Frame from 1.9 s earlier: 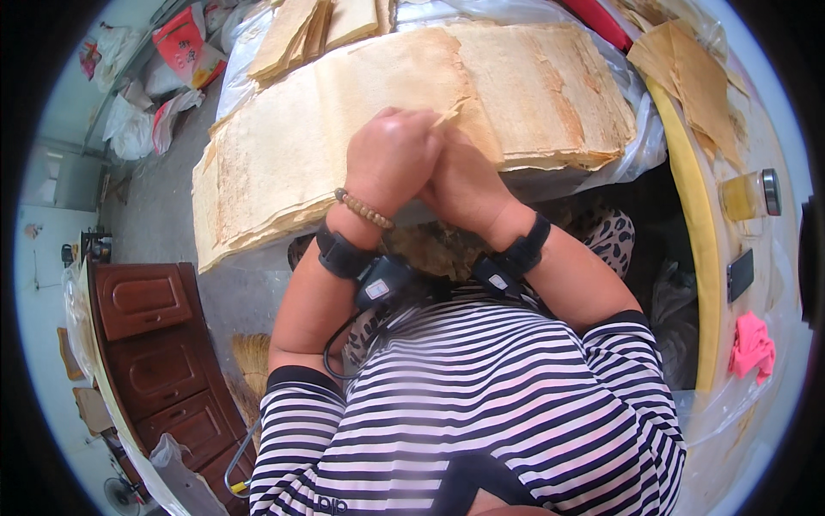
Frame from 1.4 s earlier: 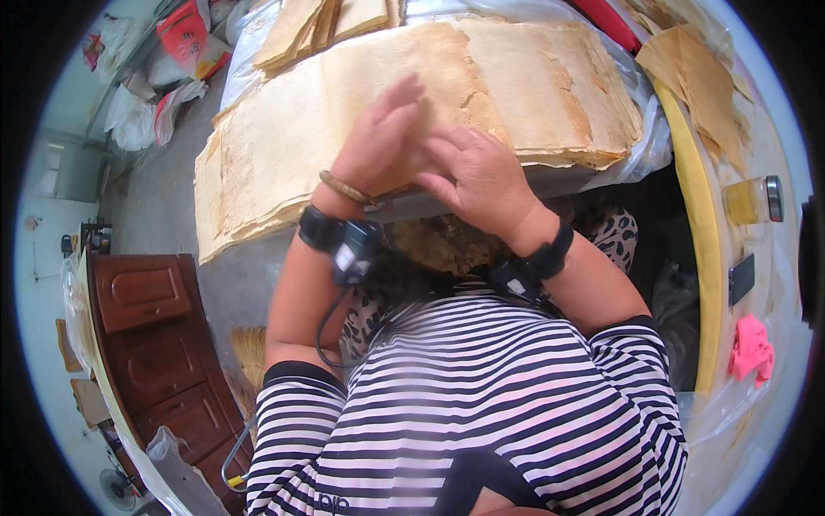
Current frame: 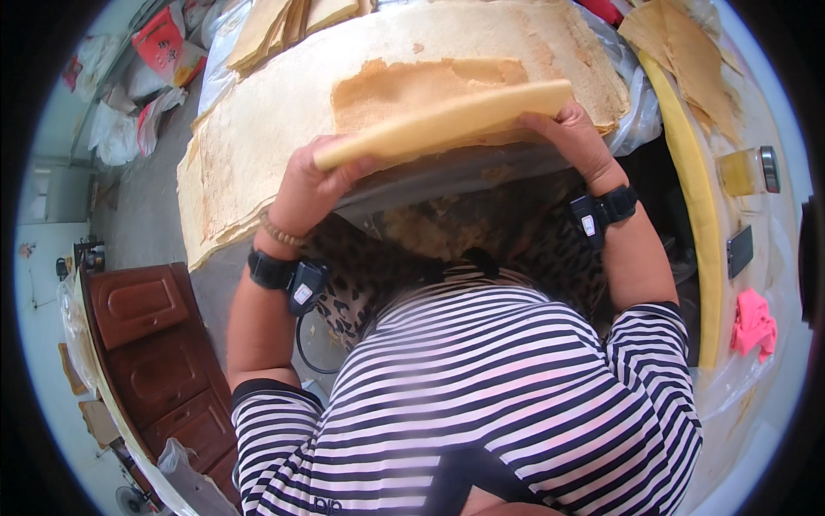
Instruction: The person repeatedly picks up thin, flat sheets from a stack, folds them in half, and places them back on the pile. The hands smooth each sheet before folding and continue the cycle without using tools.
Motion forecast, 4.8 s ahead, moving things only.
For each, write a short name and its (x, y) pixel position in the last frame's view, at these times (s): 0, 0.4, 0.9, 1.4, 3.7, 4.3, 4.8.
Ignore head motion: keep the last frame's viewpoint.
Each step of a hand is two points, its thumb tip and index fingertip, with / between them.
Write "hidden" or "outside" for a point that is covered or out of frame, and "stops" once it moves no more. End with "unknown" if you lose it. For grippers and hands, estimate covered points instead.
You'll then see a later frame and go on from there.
thin yellow tofu skin sheet: (438, 114) (435, 100) (432, 91) (439, 84) hidden hidden hidden
thin yellow tofu skin sheet: hidden hidden hidden (411, 26) (455, 34) (442, 40) (399, 86)
left hand: (367, 165)/(371, 145) (370, 101)/(340, 96) (421, 120)/(395, 66) (351, 103)/(369, 80) (435, 24)/(428, 29) (422, 39)/(421, 36) (359, 177)/(362, 164)
right hand: (517, 116)/(508, 109) (505, 89)/(534, 55) (429, 145)/(427, 91) (508, 100)/(507, 67) (509, 108)/(502, 95) (449, 98)/(466, 68) (544, 66)/(559, 61)

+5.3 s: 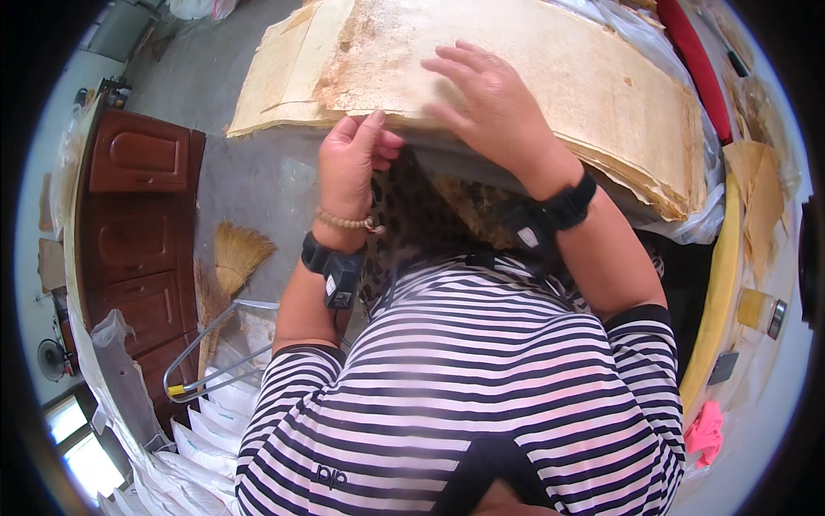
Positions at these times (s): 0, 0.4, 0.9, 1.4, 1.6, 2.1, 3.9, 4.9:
thin yellow tofu skin sheet: (503, 71) (502, 68) (495, 53) (489, 14) (472, 13) (565, 58) hidden hidden
thin yellow tofu skin sheet: hidden hidden hidden hidden hidden hidden (530, 65) (558, 91)
left hand: (375, 110)/(384, 118) (378, 94)/(392, 102) (388, 83)/(402, 102) (356, 88)/(353, 106) (433, 42)/(424, 21) (444, 78)/(436, 45) (563, 154)/(582, 110) (362, 37)/(373, 27)
right hand: (434, 98)/(431, 60) (428, 103)/(435, 64) (421, 91)/(417, 62) (496, 30)/(482, 31) (481, 33)/(467, 37) (687, 52)/(667, 47) unknown

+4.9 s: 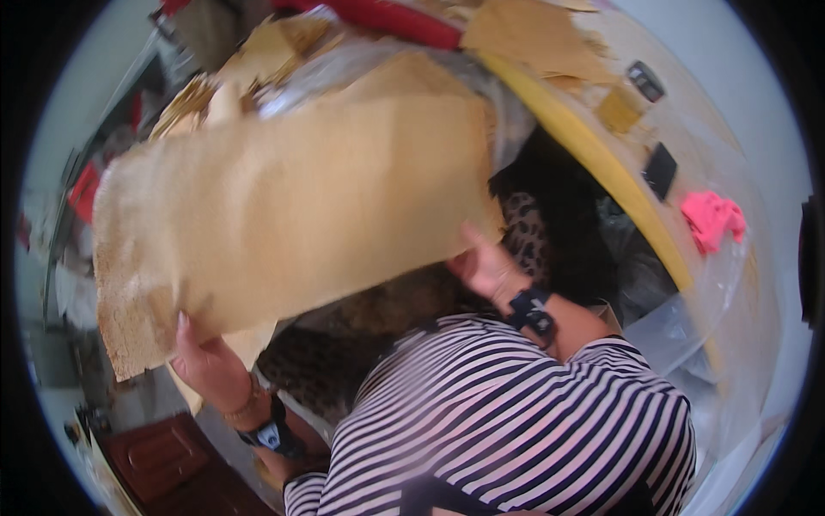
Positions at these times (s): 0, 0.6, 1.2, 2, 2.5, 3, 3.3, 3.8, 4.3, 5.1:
thin yellow tofu skin sheet: (303, 213) (319, 187) (304, 207) (311, 209) (239, 260) (238, 264) (238, 260) (264, 183) (286, 199) (308, 218)
short golden tofu skin piece: (526, 39) (526, 39) (535, 40) (404, 23) (293, 196) (281, 211) (284, 209) hidden hidden hidden
left hand: (185, 323)/(185, 305) (209, 339)/(213, 331) (208, 344)/(214, 339) (210, 344)/(212, 334) (214, 336)/(217, 327) (215, 334)/(216, 326) (213, 333)/(215, 324) (276, 253)/(268, 215) (328, 243)/(317, 210) (226, 269)/(216, 249)
right hand: (463, 220)/(447, 221) (454, 131)/(454, 123) (499, 24)/(522, 28) (418, 72)/(402, 53) (320, 254)/(304, 252) (310, 272)/(289, 264) (302, 242)/(278, 213) (308, 235)/(288, 202) (336, 146)/(329, 136) (432, 204)/(430, 215)

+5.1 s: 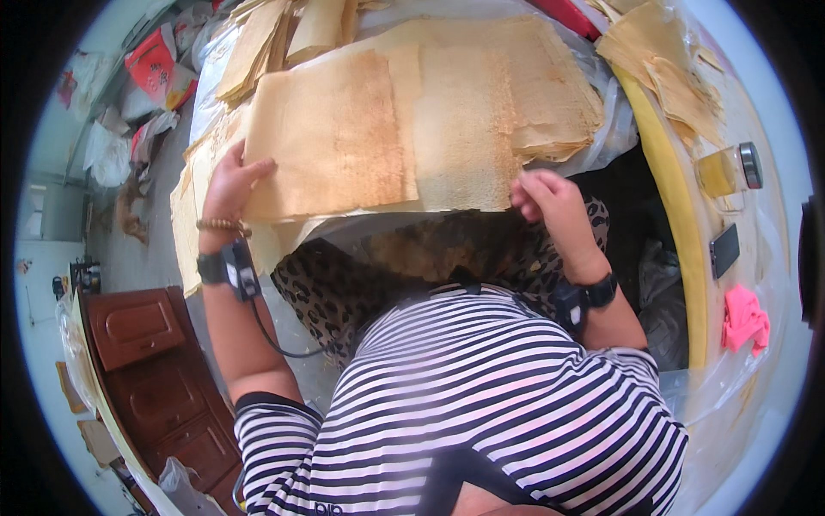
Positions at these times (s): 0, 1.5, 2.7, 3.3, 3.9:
thin yellow tofu skin sheet: (380, 135) (291, 148) (331, 162) (325, 162) (279, 33)
left hand: (273, 159)/(269, 136) (268, 174)/(242, 172) (261, 185)/(259, 181) (306, 189)/(273, 155) (235, 108)/(233, 80)
right hand: (515, 172)/(506, 183) (317, 159)/(308, 128) (397, 118)/(399, 109) (340, 198)/(324, 148) (419, 135)/(417, 97)

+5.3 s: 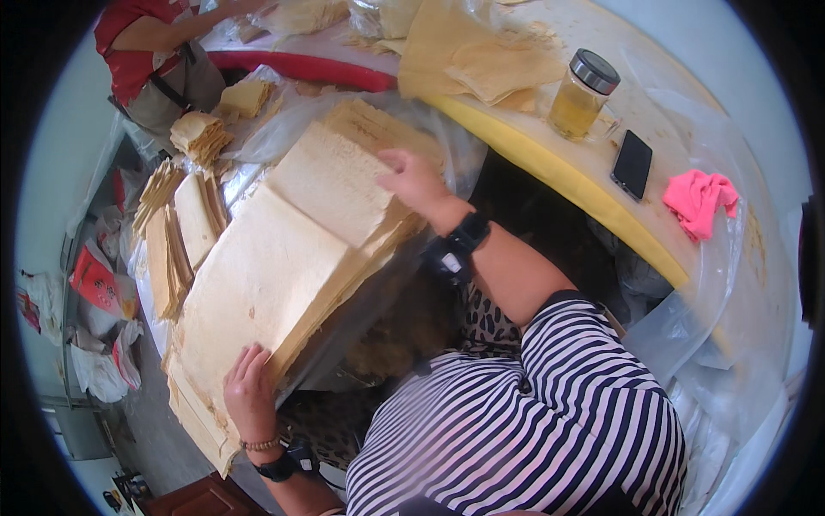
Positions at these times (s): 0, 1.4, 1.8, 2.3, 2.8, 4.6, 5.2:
torn yellow tofu skin piece: (445, 54) (465, 23) (288, 131) (278, 310) (273, 294) (276, 275) (276, 275)
thin yellow tofu skin sheet: (271, 277) (271, 277) (271, 277) (271, 277) (271, 277) (251, 314) (220, 316)
left hand: (265, 366)/(263, 354) (263, 383)/(256, 361) (266, 368)/(246, 344) (256, 371)/(270, 372) (276, 348)/(291, 343) (255, 408)/(262, 394) (222, 357)/(225, 357)
right hand: (377, 181)/(380, 159) outside (247, 32)/(213, 51) (329, 295)/(321, 308) (298, 278)/(278, 260) (305, 277)/(284, 254) (306, 290)/(283, 259)

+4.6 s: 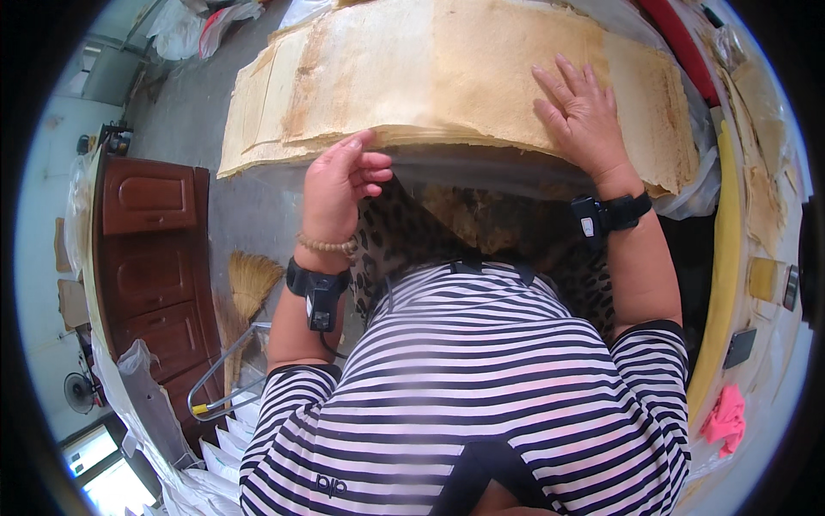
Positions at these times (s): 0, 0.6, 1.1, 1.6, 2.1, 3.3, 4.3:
thin yellow tofu skin sheet: (419, 71) (396, 43) (540, 63) (541, 74) (529, 86) (472, 96) (439, 76)
left hand: (351, 142)/(370, 138) (408, 63)/(400, 67) (555, 124)/(569, 108) (581, 141)/(576, 111) (531, 83)/(530, 50) (422, 124)/(462, 82) (404, 81)/(366, 56)
right hand: (536, 104)/(537, 69) (526, 111)/(532, 70) (554, 95)/(557, 69) (630, 74)/(615, 62) (641, 81)/(639, 71) (562, 169)/(541, 181) (472, 108)/(471, 66)

